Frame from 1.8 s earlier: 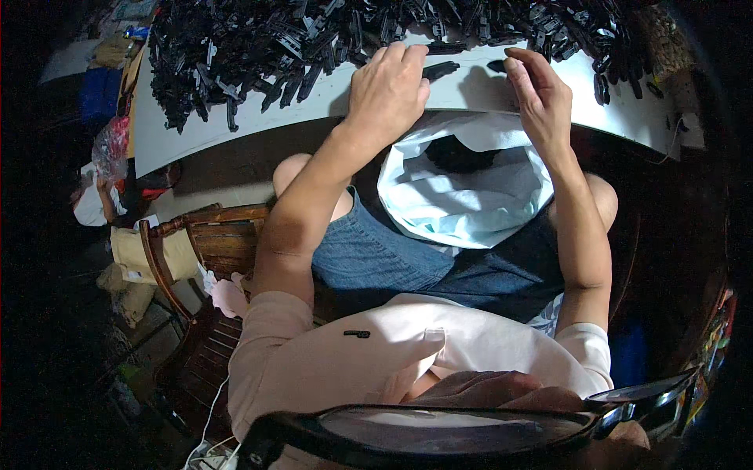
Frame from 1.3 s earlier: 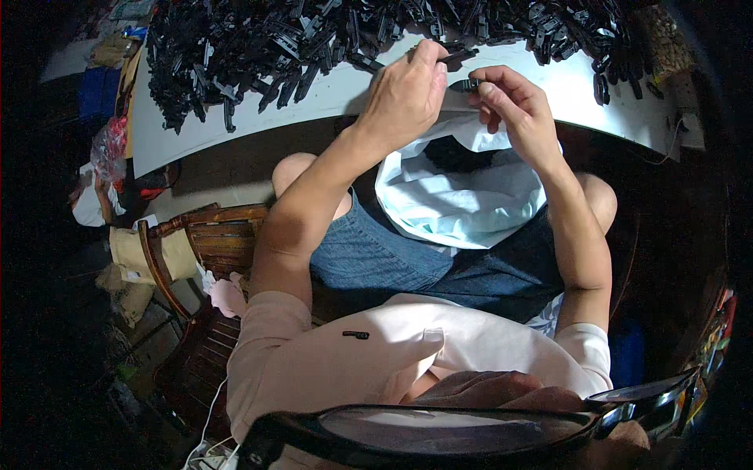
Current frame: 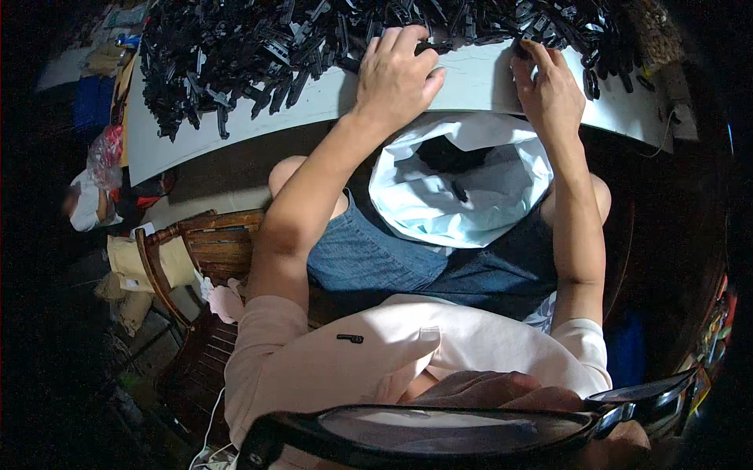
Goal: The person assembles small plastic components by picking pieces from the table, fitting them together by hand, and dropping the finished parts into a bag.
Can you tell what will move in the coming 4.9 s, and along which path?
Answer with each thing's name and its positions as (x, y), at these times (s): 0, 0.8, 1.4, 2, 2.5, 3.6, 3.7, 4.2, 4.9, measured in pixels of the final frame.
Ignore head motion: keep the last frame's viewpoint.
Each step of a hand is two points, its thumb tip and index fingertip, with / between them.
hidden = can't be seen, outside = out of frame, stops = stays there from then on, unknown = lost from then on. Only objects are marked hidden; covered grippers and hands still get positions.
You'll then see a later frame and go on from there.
short black plastic clip piece: (525, 51) (528, 51) (467, 81) (461, 91) (469, 90) hidden hidden hidden hidden
long black plastic clip piece: (431, 48) (438, 71) (453, 68) (465, 71) (463, 81) hidden hidden hidden hidden
short black plastic clip piece: hidden hidden hidden hidden hidden (538, 53) (528, 53) (516, 48) (469, 82)
long black plastic clip piece: hidden hidden hidden hidden hidden hidden hidden (435, 64) (463, 70)
long black plastic clip piece: hidden hidden hidden hidden hidden (400, 60) (437, 81) (498, 103) (498, 103)
left hand: (441, 74)/(433, 60) (439, 75)/(439, 55) (444, 73)/(445, 54) (463, 103)/(462, 61) (467, 104)/(451, 87) (400, 89)/(391, 82) (403, 89)/(396, 80) (424, 74)/(421, 59) (444, 94)/(462, 71)
right hand: (519, 63)/(525, 42) (542, 55)/(534, 49) (486, 78)/(478, 79) (474, 86)/(474, 88) (484, 77)/(485, 83) (522, 52)/(534, 36) (516, 55)/(525, 41) (520, 52)/(524, 46) (485, 90)/(479, 88)

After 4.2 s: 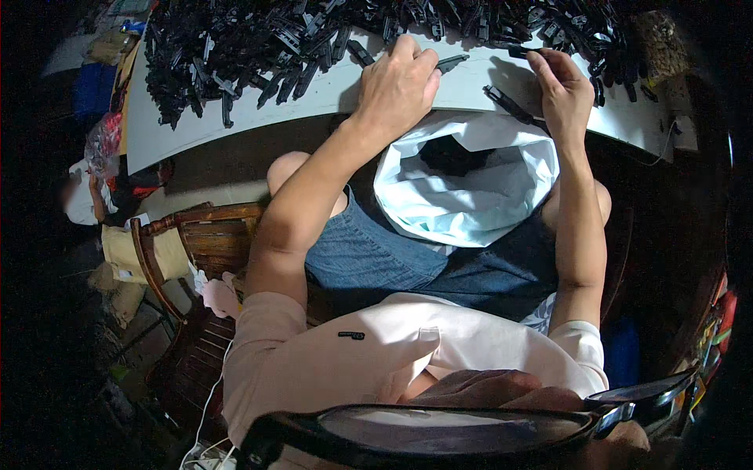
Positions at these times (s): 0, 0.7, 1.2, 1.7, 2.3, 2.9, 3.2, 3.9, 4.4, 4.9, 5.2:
short black plastic clip piece: (525, 53) (479, 83) (475, 84) (512, 84) (500, 94) (480, 99) (481, 110) (481, 89) (468, 99) hidden hidden
long black plastic clip piece: (445, 63) (474, 71) (474, 71) (467, 68) (482, 79) (479, 72) (476, 68) (476, 78) (463, 93) hidden hidden
left hand: (433, 73)/(432, 58) (454, 93)/(473, 72) (481, 97)/(471, 69) (454, 70)/(465, 65) (474, 85)/(480, 82) (469, 78)/(470, 64) (464, 71)/(470, 67) (484, 106)/(478, 69) (476, 113)/(469, 91) (508, 150)/(496, 114) (522, 128)/(514, 99)
right hand: (528, 57)/(532, 51) (495, 91)/(489, 89) (495, 96)/(490, 88) (533, 79)/(526, 82) (489, 99)/(502, 80) (481, 104)/(468, 92) (481, 102)/(471, 85) (488, 102)/(495, 87) (522, 81)/(521, 68) (557, 47)/(574, 36) (563, 49)/(573, 34)

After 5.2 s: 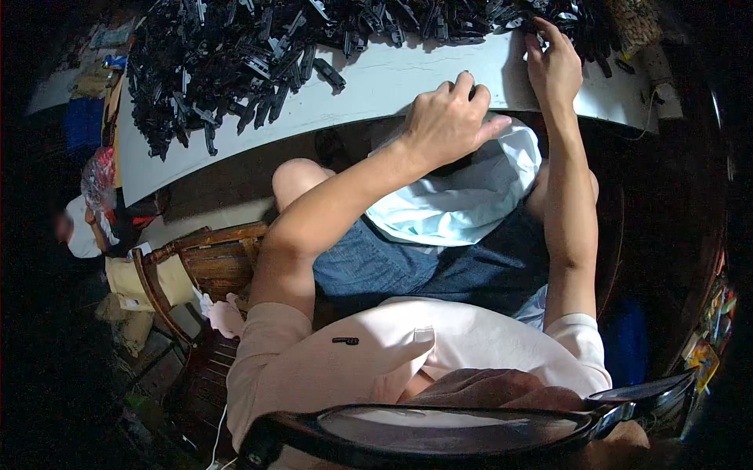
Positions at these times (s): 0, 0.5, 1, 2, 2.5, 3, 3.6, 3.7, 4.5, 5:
long black plastic clip piece: (474, 94) (425, 68) (411, 95) (444, 120) hidden hidden hidden hidden hidden hidden
short black plastic clip piece: (540, 39) (478, 45) (419, 92) (451, 125) hidden hidden hidden hidden hidden hidden
short black plastic clip piece: hidden hidden hidden (485, 41) (474, 45) (469, 53) (461, 52) (458, 55) (433, 80) (433, 86)
long black plastic clip piece: hidden hidden hidden hidden hidden (348, 42) (347, 49) (340, 44) (414, 59) (430, 76)
left hand: (496, 121)/(483, 93) (418, 86)/(417, 65) (428, 107)/(430, 93) (454, 135)/(448, 113) (453, 153)/(440, 130) (369, 47)/(343, 32) (350, 42)/(340, 35) (354, 39)/(353, 36) (413, 67)/(421, 54) (437, 98)/(432, 71)
right hand: (529, 34)/(538, 18) (479, 58)/(481, 39) (434, 105)/(422, 84) (478, 45)/(480, 28) (472, 53)/(479, 36) (464, 56)/(468, 43) (464, 55)/(464, 44) (462, 58)/(462, 46) (451, 79)/(444, 74) (450, 84)/(449, 85)

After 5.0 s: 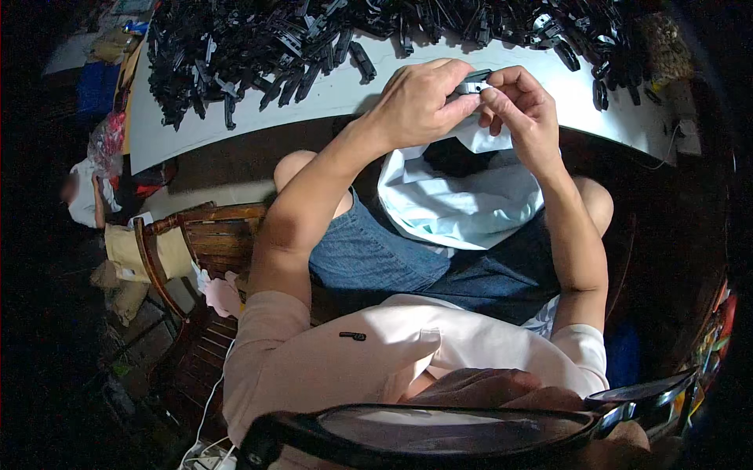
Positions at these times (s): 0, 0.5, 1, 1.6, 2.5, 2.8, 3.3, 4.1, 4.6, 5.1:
short black plastic clip piece: hidden (549, 45) (520, 60) (477, 79) (480, 105) hidden hidden hidden hidden hidden
long black plastic clip piece: hidden hidden (398, 31) (459, 58) (471, 105) hidden hidden hidden hidden hidden
long black plastic clip piece: (362, 61) (362, 61) (362, 61) (362, 61) (362, 61) (362, 61) (401, 62) (469, 79) (475, 110) (486, 160)
short black plastic clip piece: hidden hidden hidden hidden hidden (560, 49) (536, 52) (472, 88) (480, 115) (492, 164)
left hand: (474, 101)/(471, 73) (472, 95)/(445, 82) (410, 46)/(385, 34) (451, 74)/(454, 44) (477, 119)/(466, 94) (461, 103)/(421, 95) (394, 69)/(379, 62) (463, 104)/(453, 78) (480, 127)/(465, 111) (494, 167)/(481, 143)
right hand: (489, 89)/(487, 89) (549, 55)/(551, 35) (515, 60)/(525, 52) (488, 81)/(474, 75) (530, 64)/(529, 59) (556, 61)/(562, 44) (533, 57)/(537, 47) (475, 95)/(479, 95) (570, 65)/(585, 67) (563, 73)/(575, 61)

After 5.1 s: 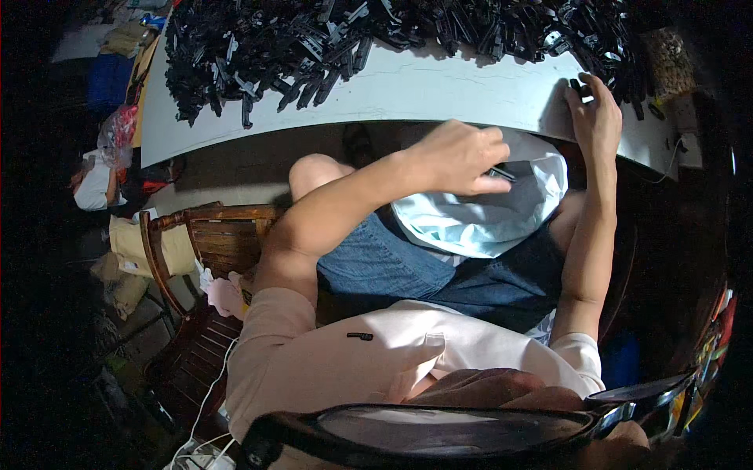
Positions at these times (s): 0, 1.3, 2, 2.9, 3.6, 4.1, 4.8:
short black plastic clip piece: (580, 88) (480, 102) (483, 94) hidden hidden hidden hidden
long black plastic clip piece: hidden (449, 59) (479, 86) hidden hidden hidden hidden
short black plastic clip piece: hidden hidden hidden (586, 81) (554, 72) (503, 99) hidden
long black plastic clip piece: hidden hidden hidden (426, 47) (442, 56) (498, 87) hidden
left hand: (503, 177)/(491, 154) (441, 65)/(442, 53) (485, 108)/(479, 88) (447, 56)/(419, 40) (447, 69)/(438, 52) (491, 116)/(487, 83) (499, 143)/(492, 119)
right hand: (571, 88)/(582, 76) (487, 110)/(488, 98) (500, 101)/(499, 92) (578, 78)/(590, 71) (547, 77)/(547, 81) (502, 98)/(491, 112) (594, 81)/(608, 75)

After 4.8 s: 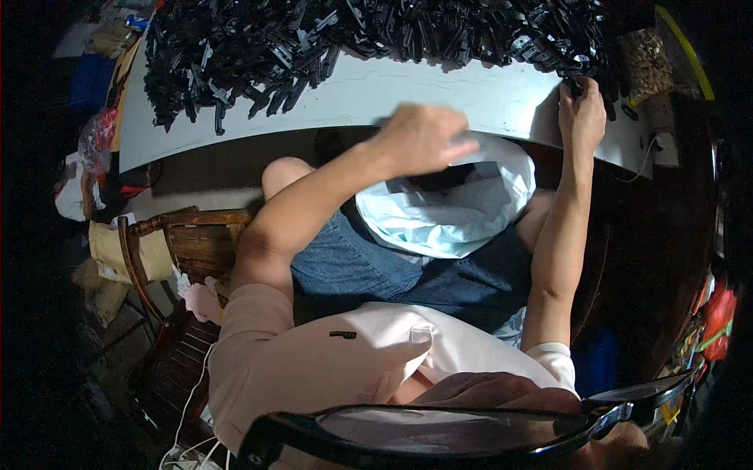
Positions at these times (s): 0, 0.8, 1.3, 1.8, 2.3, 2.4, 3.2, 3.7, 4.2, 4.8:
short black plastic clip piece: (574, 86) (492, 73) (476, 86) (443, 101) (448, 106) (444, 114) hidden hidden hidden hidden
long black plastic clip piece: hidden hidden hidden (441, 84) (443, 99) (438, 109) hidden hidden hidden hidden
short black plastic clip piece: hidden hidden hidden hidden hidden hidden (554, 74) (556, 76) (501, 71) (440, 103)
left hand: (464, 147)/(458, 123) (382, 55)/(370, 46) (388, 74)/(380, 62) (423, 96)/(434, 72) (444, 120)/(439, 97) (446, 122)/(437, 104) (397, 57)/(378, 40) (387, 59)/(376, 46) (397, 56)/(386, 47) (449, 110)/(450, 101)
right hand: (565, 84)/(580, 78) (493, 82)/(501, 71) (473, 90)/(479, 79) (459, 101)/(451, 96) (467, 98)/(467, 99) (495, 81)/(500, 79) (546, 75)/(560, 67) (552, 68)/(565, 67) (495, 80)/(505, 67) (450, 121)/(447, 97)

